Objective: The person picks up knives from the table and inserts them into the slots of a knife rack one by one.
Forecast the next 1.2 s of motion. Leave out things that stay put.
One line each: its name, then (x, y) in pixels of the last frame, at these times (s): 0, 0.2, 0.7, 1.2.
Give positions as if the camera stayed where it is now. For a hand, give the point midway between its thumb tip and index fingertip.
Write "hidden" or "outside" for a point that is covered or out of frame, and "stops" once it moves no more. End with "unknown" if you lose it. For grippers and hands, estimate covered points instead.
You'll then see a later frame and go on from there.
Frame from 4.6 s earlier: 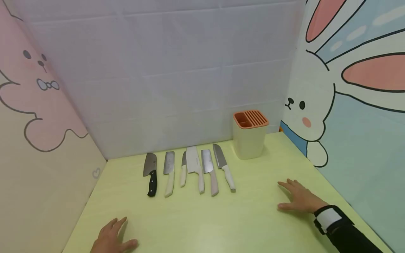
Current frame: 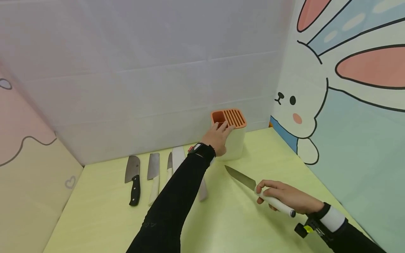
white-handled santoku knife: (257, 188) (258, 185) (259, 180) (274, 157)
right hand: (259, 192) (260, 189) (263, 182) (271, 155)

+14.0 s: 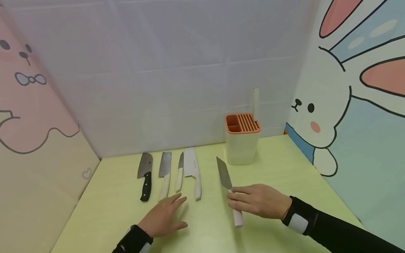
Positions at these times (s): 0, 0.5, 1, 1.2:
pale pink-handled cleaver: (230, 190) (239, 173) (269, 123) (274, 112)
left hand: (186, 211) (193, 181) (210, 152) (220, 147)
right hand: (233, 203) (240, 181) (272, 126) (277, 113)

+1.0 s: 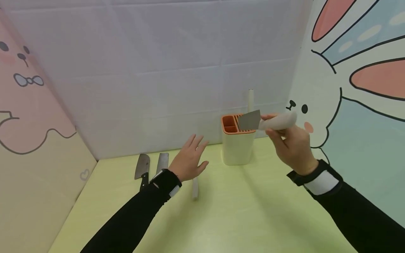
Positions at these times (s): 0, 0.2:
pale pink-handled cleaver: (263, 123) (267, 112)
left hand: (207, 152) (216, 147)
right hand: (266, 125) (270, 113)

